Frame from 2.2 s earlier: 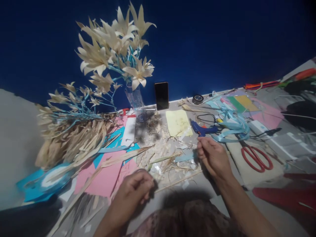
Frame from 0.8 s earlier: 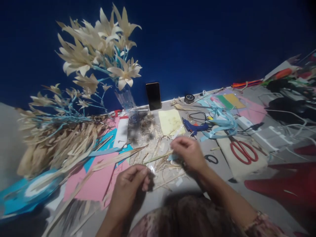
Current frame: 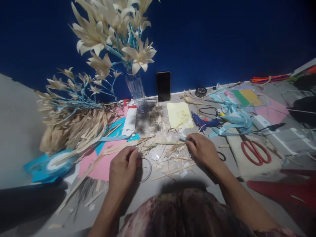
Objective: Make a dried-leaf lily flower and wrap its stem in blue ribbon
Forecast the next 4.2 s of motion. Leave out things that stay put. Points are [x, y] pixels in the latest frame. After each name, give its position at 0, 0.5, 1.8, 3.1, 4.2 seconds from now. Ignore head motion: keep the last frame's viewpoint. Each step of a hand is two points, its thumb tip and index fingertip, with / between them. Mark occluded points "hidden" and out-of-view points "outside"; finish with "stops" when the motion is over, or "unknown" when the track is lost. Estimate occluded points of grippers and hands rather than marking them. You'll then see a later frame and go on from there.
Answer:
short light-blue ribbon scrap: [183, 138] [178, 143] [181, 145] [180, 138] [180, 138]
left hand: [138, 151]/[140, 153] [145, 153]/[148, 152] [161, 160]/[163, 168] [154, 152]/[154, 158] [156, 161]/[159, 159]
right hand: [189, 141]/[187, 142] [175, 155]/[175, 158] [186, 151]/[184, 152] [177, 149]/[178, 153] [160, 168]/[162, 176]

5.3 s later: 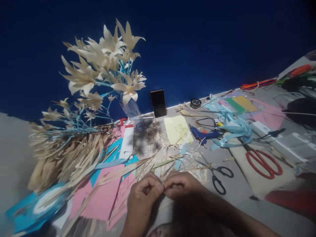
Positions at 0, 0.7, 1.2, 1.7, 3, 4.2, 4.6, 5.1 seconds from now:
small dried-leaf piece: hidden hidden [164, 202] [160, 196] [168, 195] [169, 191] [167, 192] [164, 190]
left hand: [163, 184]/[161, 194] [164, 191]/[162, 205] [161, 191]/[159, 206] [152, 178]/[149, 190] [165, 182]/[163, 185] [165, 194]/[170, 196] [162, 189]/[167, 193] [160, 185]/[163, 187]
right hand: [166, 198]/[165, 198] [169, 202]/[169, 207] [164, 219]/[172, 212] [171, 202]/[172, 203] [166, 198]/[161, 176] [167, 194]/[166, 190] [167, 189]/[166, 190] [167, 186]/[165, 189]

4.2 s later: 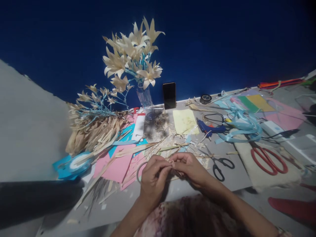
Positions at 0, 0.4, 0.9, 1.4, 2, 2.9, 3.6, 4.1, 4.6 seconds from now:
left hand: [168, 166]/[172, 168] [166, 163]/[170, 166] [164, 159]/[167, 161] [168, 163]/[170, 165] [172, 161]/[171, 168] [171, 163]/[168, 166] [171, 161]/[173, 165] [164, 160]/[169, 167] [164, 161]/[168, 166]
right hand: [170, 166]/[169, 164] [170, 162]/[169, 164] [171, 161]/[168, 164] [171, 163]/[171, 166] [171, 163]/[174, 165] [174, 165]/[174, 167] [174, 161]/[175, 165] [172, 164]/[173, 163] [175, 156]/[171, 165]

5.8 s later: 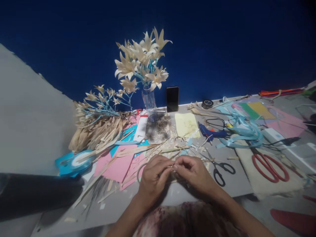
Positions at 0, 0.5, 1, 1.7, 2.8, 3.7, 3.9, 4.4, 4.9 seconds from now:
small dried-leaf piece: [173, 168] [170, 167] [172, 170] [173, 169] [173, 168] [175, 169] [170, 168] [171, 160] [170, 160]
left hand: [171, 167]/[176, 164] [166, 164]/[170, 168] [172, 165]/[170, 174] [170, 166]/[171, 171] [174, 167]/[170, 169] [172, 168]/[174, 171] [170, 164]/[166, 156] [170, 156]/[174, 154] [170, 157]/[169, 161]
right hand: [175, 166]/[176, 172] [173, 164]/[171, 164] [175, 166]/[170, 169] [177, 165]/[172, 165] [175, 165]/[173, 166] [177, 167]/[178, 172] [178, 163]/[178, 167] [174, 160]/[174, 166] [171, 160]/[172, 168]

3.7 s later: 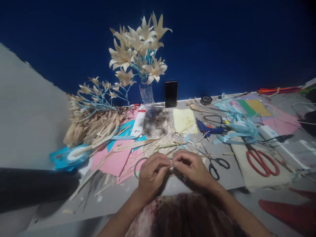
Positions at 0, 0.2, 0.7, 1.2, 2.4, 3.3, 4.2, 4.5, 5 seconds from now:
small dried-leaf piece: [171, 165] [166, 163] [168, 155] [167, 155] [168, 157] [169, 157] [159, 163] [159, 188] [163, 176]
left hand: [169, 163]/[170, 166] [167, 159]/[163, 152] [167, 152]/[171, 150] [167, 152]/[166, 156] [164, 153]/[169, 155] [166, 154]/[166, 160] [158, 160]/[158, 160] [159, 187]/[158, 189] [165, 148]/[164, 155]
right hand: [174, 162]/[174, 167] [174, 158]/[174, 162] [171, 155]/[170, 162] [168, 156]/[168, 163] [169, 158]/[172, 164] [172, 156]/[173, 160] [160, 159]/[161, 162] [160, 185]/[156, 188] [174, 164]/[173, 164]

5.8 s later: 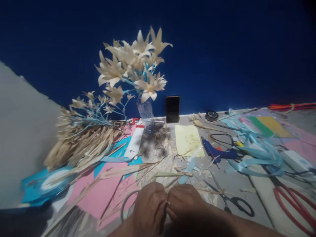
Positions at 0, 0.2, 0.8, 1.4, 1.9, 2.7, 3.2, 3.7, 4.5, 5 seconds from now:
short light-blue ribbon scrap: [188, 170] [188, 170] [188, 170] [188, 170] [188, 170] [188, 170] [213, 166] hidden hidden hidden
left hand: [164, 204]/[171, 205] [175, 219]/[179, 223] [181, 219]/[181, 233] [176, 215]/[182, 226] [163, 181]/[159, 186] [160, 179]/[156, 182] [159, 177]/[154, 181] [158, 176]/[154, 179] [152, 169]/[151, 175] [153, 170]/[152, 178]
right hand: [166, 204]/[169, 210] [168, 203]/[172, 208] [172, 189]/[170, 189] [181, 185]/[176, 186] [216, 139]/[212, 146] [193, 159]/[195, 161] [228, 154]/[227, 158] [273, 150]/[268, 150] [171, 127]/[171, 123] [166, 126]/[167, 121]

